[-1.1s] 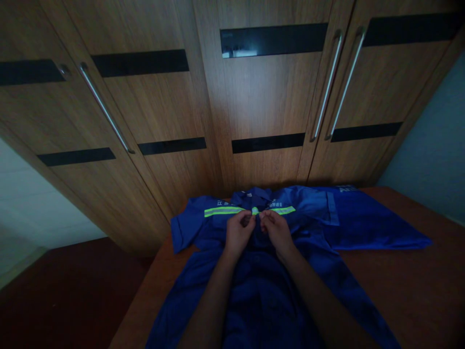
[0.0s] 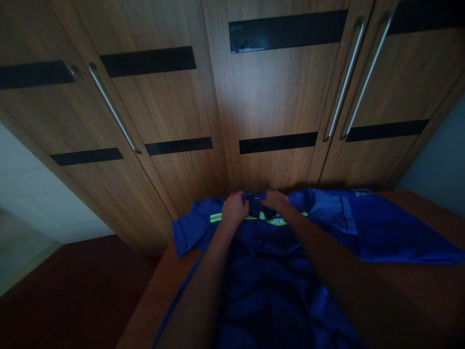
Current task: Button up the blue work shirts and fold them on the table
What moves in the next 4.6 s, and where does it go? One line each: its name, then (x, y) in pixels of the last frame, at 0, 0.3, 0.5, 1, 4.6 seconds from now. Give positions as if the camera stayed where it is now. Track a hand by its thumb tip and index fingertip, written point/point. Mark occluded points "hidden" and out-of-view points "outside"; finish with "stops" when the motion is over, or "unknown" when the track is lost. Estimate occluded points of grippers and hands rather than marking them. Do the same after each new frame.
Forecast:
blue work shirt with reflective stripes: (265, 281) (271, 278) (270, 276) (270, 255) (277, 264)
left hand: (247, 201)/(246, 199) (246, 203)/(242, 205) (241, 195)/(238, 199) (225, 153)/(224, 151) (208, 222)/(206, 222)
right hand: (260, 201)/(264, 197) (269, 206)/(269, 204) (275, 194)/(274, 193) (286, 155)/(286, 154) (330, 212)/(331, 215)

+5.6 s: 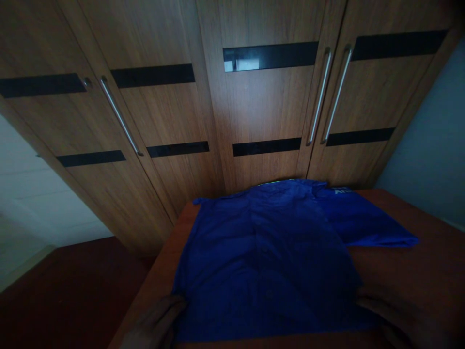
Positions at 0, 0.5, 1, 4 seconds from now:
blue work shirt with reflective stripes: (265, 257) (265, 259) (264, 262) (257, 263)

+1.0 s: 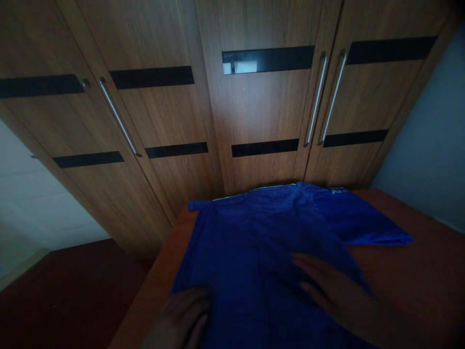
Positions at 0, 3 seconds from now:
right hand: (306, 288)/(294, 264) (347, 231)/(343, 240)

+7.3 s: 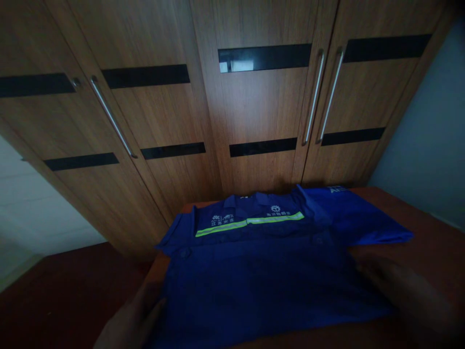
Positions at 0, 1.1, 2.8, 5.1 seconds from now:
left hand: (161, 297)/(161, 294) (176, 256)/(172, 257) (168, 295)/(169, 279) (243, 278)/(244, 252)

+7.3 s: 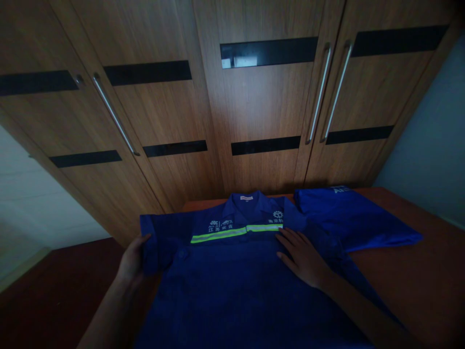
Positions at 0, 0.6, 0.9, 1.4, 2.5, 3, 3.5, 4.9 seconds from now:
blue work shirt with reflective stripes: (254, 276) (255, 277) (252, 277) (252, 277) (250, 273) (249, 274) (246, 273) (245, 300)
left hand: (157, 235)/(162, 230) (210, 275)/(213, 248) (208, 251)/(210, 240) (205, 251)/(207, 234) (241, 248)/(243, 233) (211, 225)/(213, 216) unknown
right hand: (280, 255)/(275, 237) (279, 256)/(275, 238) (285, 244)/(279, 231) (283, 231)/(280, 219) (330, 239)/(329, 251) (309, 221)/(307, 220) (280, 211)/(278, 211) (342, 285)/(316, 282)

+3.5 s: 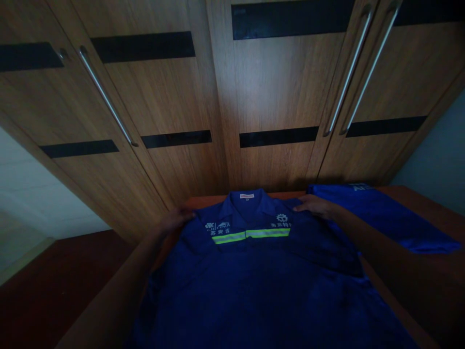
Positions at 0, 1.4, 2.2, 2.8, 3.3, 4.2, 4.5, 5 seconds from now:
blue work shirt with reflective stripes: (254, 276) (256, 311) (258, 311) (258, 311) (261, 305) (319, 310) (299, 294) (253, 310)
right hand: (292, 210)/(289, 209) (368, 298)/(336, 293) (276, 340)/(260, 295) (291, 282)/(282, 252) (357, 260)/(361, 255) (360, 234)/(337, 229) (348, 218)/(330, 222) (241, 266)/(244, 241)

